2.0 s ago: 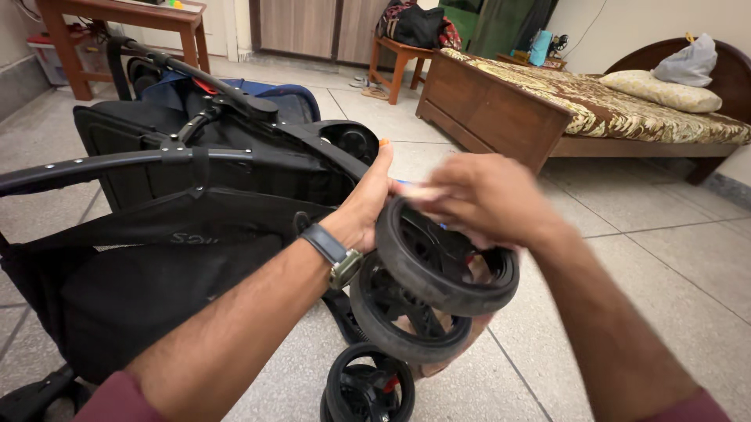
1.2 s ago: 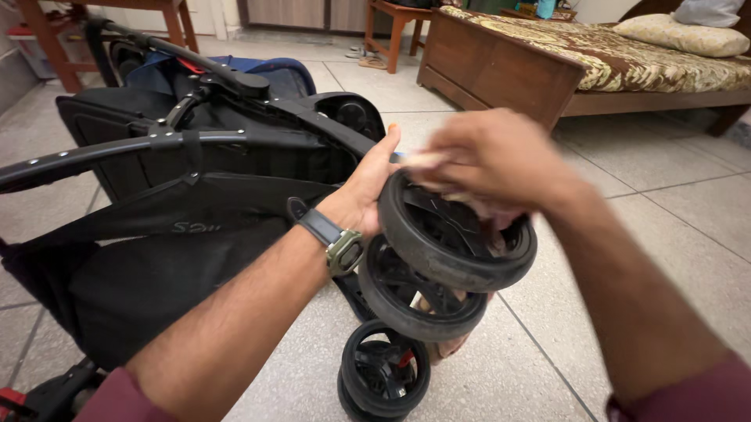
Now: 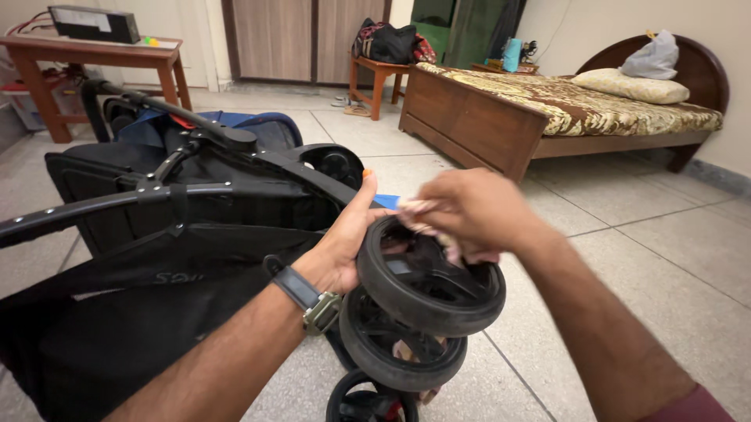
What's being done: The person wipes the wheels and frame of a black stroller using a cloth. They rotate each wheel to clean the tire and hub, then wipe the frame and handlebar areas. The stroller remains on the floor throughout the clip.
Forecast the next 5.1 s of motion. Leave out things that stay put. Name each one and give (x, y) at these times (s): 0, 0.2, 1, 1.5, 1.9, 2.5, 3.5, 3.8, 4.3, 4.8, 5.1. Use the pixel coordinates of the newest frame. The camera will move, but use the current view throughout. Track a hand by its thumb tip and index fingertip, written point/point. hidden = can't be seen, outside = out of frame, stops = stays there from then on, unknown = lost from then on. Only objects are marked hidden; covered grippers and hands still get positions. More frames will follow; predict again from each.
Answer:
pink and beige cloth: (452, 243) (488, 269) (501, 316) (517, 327) (522, 329) (487, 345) (540, 325) (551, 323) (519, 314) (534, 260) (528, 298)
left hand: (366, 175)/(415, 218) (368, 171)/(414, 223) (398, 183)/(408, 217) (414, 224)/(423, 217) (407, 222)/(422, 211) (410, 222)/(416, 211) (405, 219)/(415, 207) (401, 222)/(413, 208) (401, 223)/(418, 208) (402, 219)/(419, 206) (403, 217)/(414, 204)
right hand: (415, 221)/(413, 209) (438, 229)/(440, 216) (455, 220)/(453, 207) (477, 259)/(473, 237) (488, 285)/(479, 276) (503, 301)/(473, 283) (535, 315)/(461, 305) (542, 311)/(485, 310) (518, 284)/(467, 272) (489, 229)/(487, 229) (473, 238)/(492, 253)

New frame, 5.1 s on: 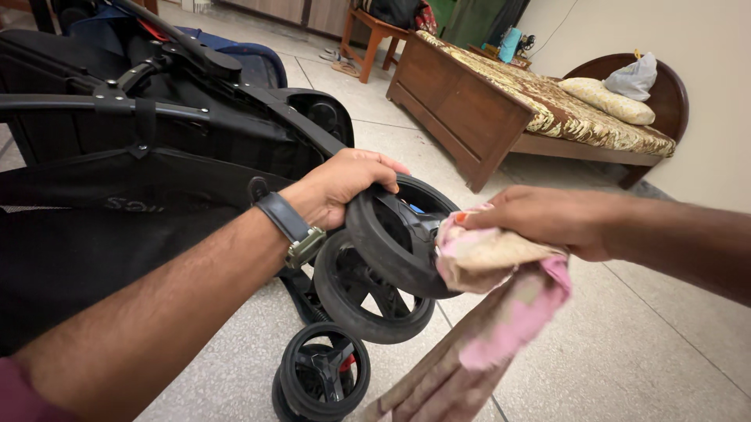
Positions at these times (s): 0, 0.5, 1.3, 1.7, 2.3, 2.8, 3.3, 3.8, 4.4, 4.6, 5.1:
pink and beige cloth: (505, 287) (521, 295) (476, 281) (455, 244) (485, 279) (434, 254) (485, 275) (439, 248) (530, 259) (449, 272) (460, 266)
black stroller wheel: (408, 236) (411, 236) (407, 236) (415, 236) (416, 240) (411, 248) (418, 246) (410, 251) (412, 243) (403, 245) (411, 242)
left hand: (393, 186)/(407, 175) (397, 187)/(412, 176) (394, 188)/(407, 176) (394, 187)/(408, 175) (395, 188)/(408, 177) (399, 189)/(414, 187) (397, 197)/(418, 185) (398, 196)/(421, 189) (403, 148)/(418, 184) (389, 115)/(431, 190) (376, 114)/(427, 171)
right hand: (464, 220)/(476, 238) (502, 300)/(484, 297) (488, 251)/(457, 242) (467, 243)/(459, 210) (446, 245)/(451, 221) (436, 287)/(381, 191) (458, 258)/(448, 198) (429, 278)/(387, 184) (495, 194)/(488, 170) (389, 226)/(388, 197) (420, 224)/(383, 208)

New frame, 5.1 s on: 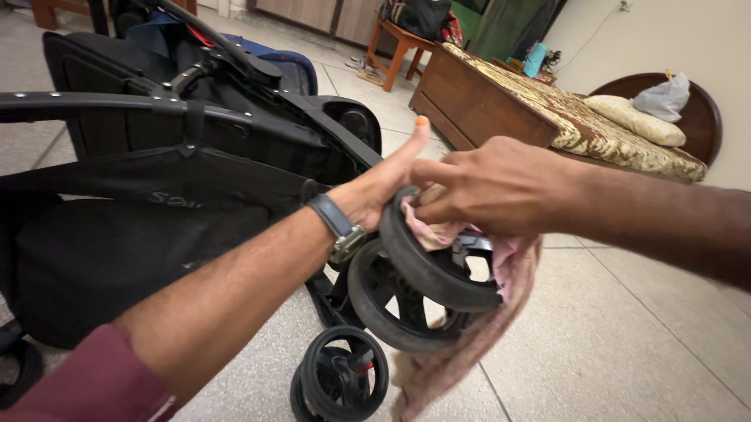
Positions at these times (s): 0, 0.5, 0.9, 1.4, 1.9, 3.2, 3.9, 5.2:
pink and beige cloth: (493, 275) (514, 278) (507, 293) (494, 233) (496, 241) (515, 187) (586, 298) (537, 266)
black stroller wheel: (444, 249) (463, 246) (458, 248) (460, 249) (460, 246) (427, 286) (427, 286) (457, 240)
left hand: (416, 121)/(462, 179) (450, 157)/(463, 184) (446, 132)/(466, 191) (444, 139)/(460, 192) (446, 141)/(465, 192) (465, 131)/(466, 141) (382, 182)/(396, 236) (441, 186)/(438, 188)
right hand: (454, 232)/(418, 213) (470, 253)/(442, 239) (494, 273)/(436, 238) (507, 246)/(426, 212) (513, 236)/(444, 227) (633, 150)/(588, 146) (621, 192)/(596, 206) (522, 258)/(485, 241)

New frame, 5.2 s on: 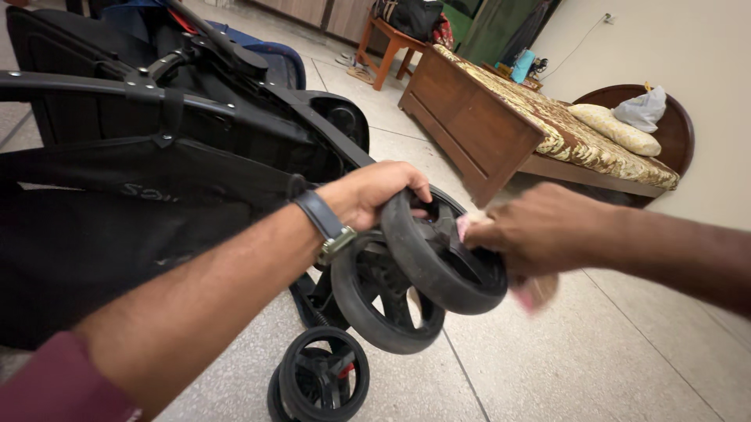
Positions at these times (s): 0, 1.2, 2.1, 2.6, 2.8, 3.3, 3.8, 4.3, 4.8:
pink and beige cloth: (522, 275) (543, 329) (549, 316) (514, 332) (501, 344) (486, 298) (510, 266) (526, 237) (499, 244)
black stroller wheel: (444, 249) (442, 251) (436, 252) (434, 246) (437, 253) (428, 230) (440, 241) stops
left hand: (428, 191)/(426, 194) (432, 189)/(436, 199) (425, 188)/(428, 197) (434, 183)/(438, 190) (429, 184)/(431, 192) (430, 180)/(431, 186) (423, 126)/(445, 198) (432, 132)/(439, 187) (424, 131)/(437, 184)
right hand: (507, 267)/(471, 249) (531, 284)/(490, 271) (545, 285)/(488, 264) (511, 304)/(457, 284) (528, 310)/(456, 282) (458, 271)/(447, 275) (504, 240)/(463, 210) (501, 212)/(471, 194) (482, 224)/(427, 202)

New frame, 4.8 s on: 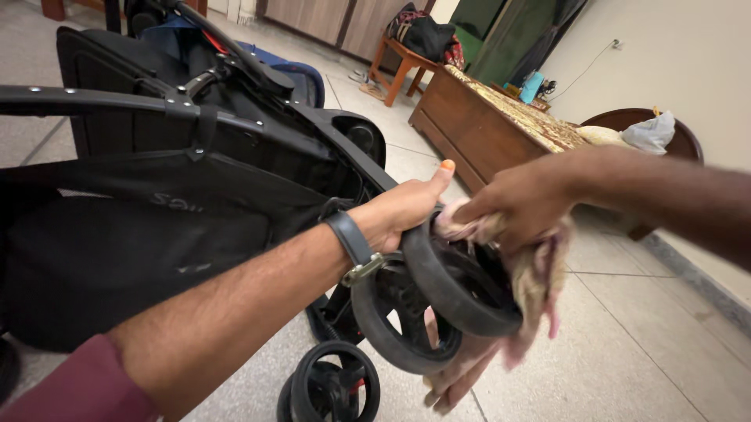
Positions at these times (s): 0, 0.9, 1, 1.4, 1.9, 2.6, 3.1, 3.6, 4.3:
pink and beige cloth: (522, 275) (526, 273) (523, 275) (548, 290) (533, 298) (524, 336) (511, 352) (482, 307) (497, 382)
black stroller wheel: (461, 271) (463, 281) (463, 275) (466, 271) (453, 271) (458, 273) (464, 271) (452, 277) (446, 266)
left hand: (446, 159)/(457, 210) (451, 154)/(456, 204) (448, 149)/(462, 213) (452, 152)/(466, 217) (443, 173)/(459, 212) (455, 180)/(457, 213) (457, 181)/(458, 216) (434, 165)/(458, 217) (441, 156)/(456, 215)
right hand: (505, 255)/(448, 229) (508, 250)/(460, 236) (499, 254)/(455, 239) (533, 263)/(466, 255) (511, 274)/(434, 248) (493, 274)/(485, 273) (491, 276)/(480, 258) (476, 255)/(455, 247) (480, 322)/(479, 321)

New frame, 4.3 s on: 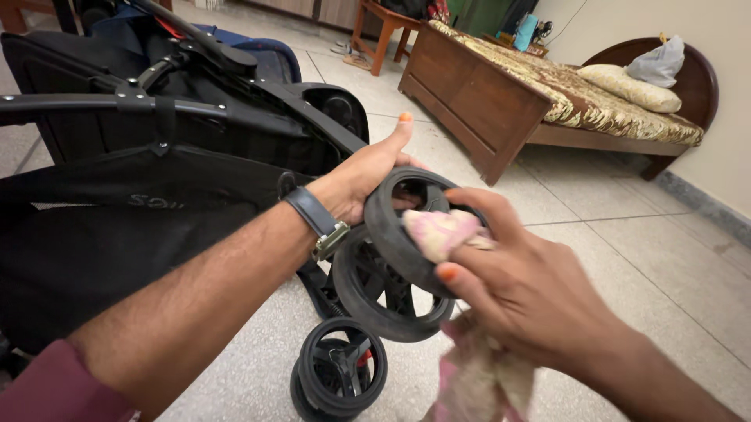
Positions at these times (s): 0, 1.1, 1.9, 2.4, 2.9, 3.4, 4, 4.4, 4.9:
pink and beige cloth: (475, 334) (477, 344) (450, 361) (415, 362) (405, 384) (450, 402) (480, 397) (467, 396) (458, 387)
black stroller wheel: (425, 229) (420, 246) (414, 260) (398, 272) (397, 281) (433, 293) (432, 296) (417, 288) (417, 284)
black stroller wheel: (392, 285) (392, 285) (424, 328) (461, 294) (476, 278) (491, 249) stops
left hand: (403, 115)/(429, 176) (396, 194)/(410, 188) (359, 242)/(364, 230) (367, 239)/(363, 235) (406, 221)/(376, 233) (408, 273)/(436, 257) (414, 297)/(439, 278) (391, 232)/(416, 253) (384, 222)/(407, 260)
right hand: (452, 278)/(457, 277) (520, 262)/(446, 283) (465, 308)/(439, 291) (385, 357)/(398, 301) (387, 385)/(391, 334) (459, 369)/(468, 341) (461, 343)/(459, 340) (460, 361)/(452, 351) (456, 352)/(448, 344)

